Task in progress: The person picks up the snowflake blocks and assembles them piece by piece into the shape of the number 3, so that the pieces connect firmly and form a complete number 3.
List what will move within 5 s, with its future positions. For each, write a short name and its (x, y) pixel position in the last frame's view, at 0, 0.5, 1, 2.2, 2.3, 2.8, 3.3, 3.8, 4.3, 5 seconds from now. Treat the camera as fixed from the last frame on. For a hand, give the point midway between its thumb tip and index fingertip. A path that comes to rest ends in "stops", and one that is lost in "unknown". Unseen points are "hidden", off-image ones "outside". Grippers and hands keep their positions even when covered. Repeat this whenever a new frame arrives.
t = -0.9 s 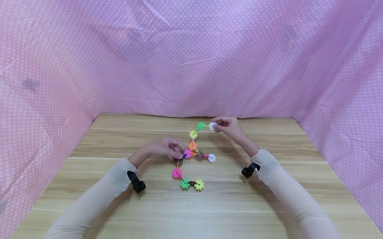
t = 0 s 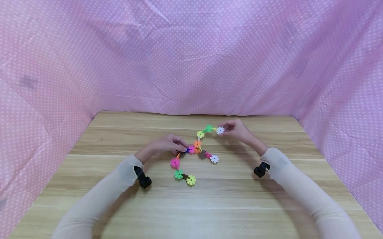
colorful snowflake block number 3: (195, 148) (195, 144) (195, 142) (195, 142) (196, 142) (196, 142) (200, 142) stops
left hand: (185, 150) (183, 143) (183, 139) (170, 143) (169, 144) (170, 144) (175, 138) (180, 133) (183, 128) (167, 141)
right hand: (220, 132) (223, 143) (225, 148) (219, 139) (219, 139) (220, 141) (224, 150) (225, 157) (225, 160) (221, 148)

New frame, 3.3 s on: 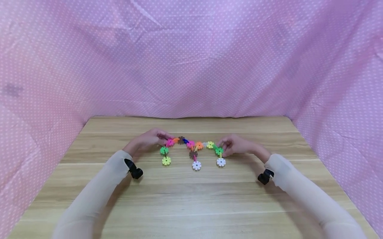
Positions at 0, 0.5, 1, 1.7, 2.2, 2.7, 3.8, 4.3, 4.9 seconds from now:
colorful snowflake block number 3: (194, 146) (197, 148) (197, 147) (197, 147) (197, 147) (199, 150) stops
left hand: (169, 142) (175, 137) (177, 132) (161, 146) (164, 150) (166, 143) (174, 136) (176, 133) (179, 131)
right hand: (219, 153) (220, 161) (220, 164) (217, 152) (213, 154) (214, 159) (210, 166) (206, 166) (205, 165)

